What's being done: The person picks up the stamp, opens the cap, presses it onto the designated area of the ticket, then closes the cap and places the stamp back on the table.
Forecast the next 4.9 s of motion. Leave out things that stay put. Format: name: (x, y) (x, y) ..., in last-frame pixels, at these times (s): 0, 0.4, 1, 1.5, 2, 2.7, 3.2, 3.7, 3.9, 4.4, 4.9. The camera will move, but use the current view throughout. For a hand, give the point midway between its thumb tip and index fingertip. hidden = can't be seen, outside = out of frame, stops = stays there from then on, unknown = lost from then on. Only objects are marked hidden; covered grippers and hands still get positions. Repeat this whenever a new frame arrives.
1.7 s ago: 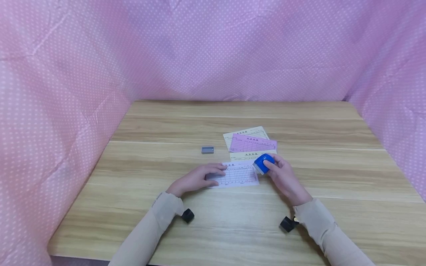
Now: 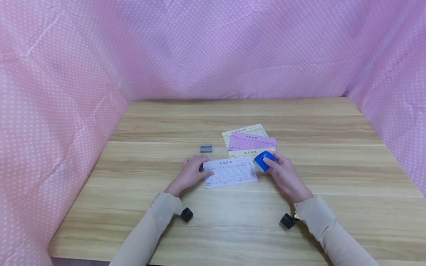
white paper ticket: (230, 172) (229, 171) (222, 158) (210, 148) (198, 142) (183, 142) (181, 146) (181, 148) (186, 148) stops
left hand: (211, 171) (210, 168) (201, 159) (189, 152) (177, 147) (161, 146) (159, 149) (160, 149) (160, 148) stops

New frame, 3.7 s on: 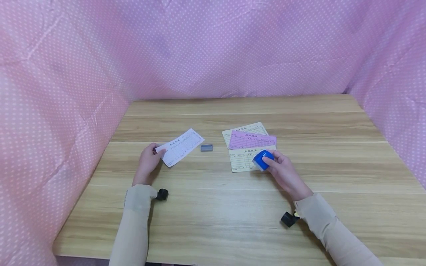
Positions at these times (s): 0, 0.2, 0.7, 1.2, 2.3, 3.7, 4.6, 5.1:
left hand: (160, 149) (161, 148) (160, 146) (162, 145) (186, 149) (215, 150) (232, 153) (234, 153)

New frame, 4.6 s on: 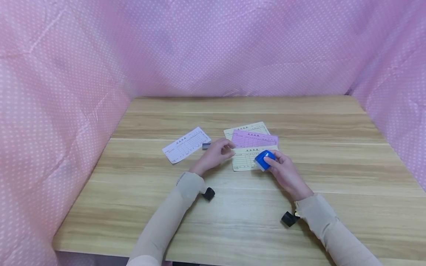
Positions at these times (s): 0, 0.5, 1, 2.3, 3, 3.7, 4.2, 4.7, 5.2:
pale yellow paper ticket: (253, 158) (253, 158) (253, 158) (255, 155) (256, 154) (251, 161) (246, 166) (239, 171) (237, 173)
left hand: (234, 152) (236, 152) (235, 153) (234, 153) (234, 151) (228, 157) (222, 163) (216, 167) (214, 170)

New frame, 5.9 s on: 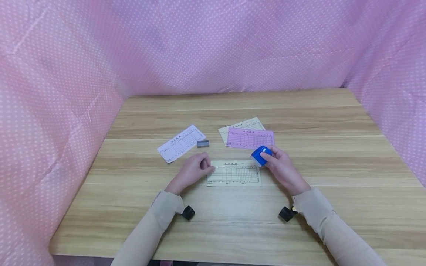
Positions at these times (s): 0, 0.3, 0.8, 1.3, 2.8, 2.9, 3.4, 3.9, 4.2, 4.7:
blue stamp: (262, 155) (261, 156) (261, 155) (261, 156) (256, 170) (255, 172) (255, 177) stops
left hand: (210, 169) (217, 168) (223, 173) (223, 178) (217, 177) (217, 176) unknown
right hand: (261, 149) (261, 149) (261, 150) (261, 150) (253, 168) (252, 171) (250, 177) stops

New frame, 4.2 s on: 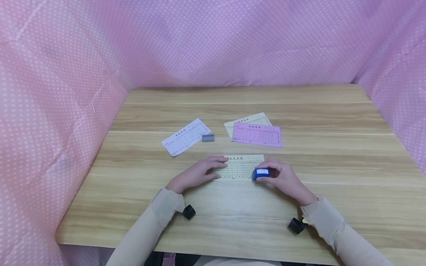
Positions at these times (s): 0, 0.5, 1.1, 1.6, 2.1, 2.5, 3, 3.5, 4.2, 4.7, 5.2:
blue stamp: (261, 174) (261, 174) (260, 174) (260, 175) (260, 175) (260, 175) (260, 175) (261, 175) (262, 171) (266, 166) (266, 165)
right hand: (256, 176) (255, 176) (255, 177) (255, 178) (255, 179) (255, 179) (256, 178) (256, 178) (258, 172) (263, 164) (264, 163)

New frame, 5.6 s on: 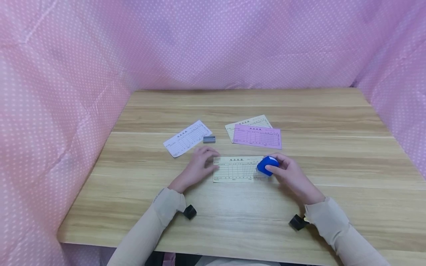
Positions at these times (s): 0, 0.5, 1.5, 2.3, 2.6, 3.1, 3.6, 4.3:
pale yellow paper ticket: (240, 169) (240, 169) (239, 167) (238, 177) (237, 173) (234, 160) (208, 135) (184, 129)
left hand: (218, 163) (218, 162) (215, 167) (216, 163) (215, 160) (208, 157) (182, 142) (161, 138)

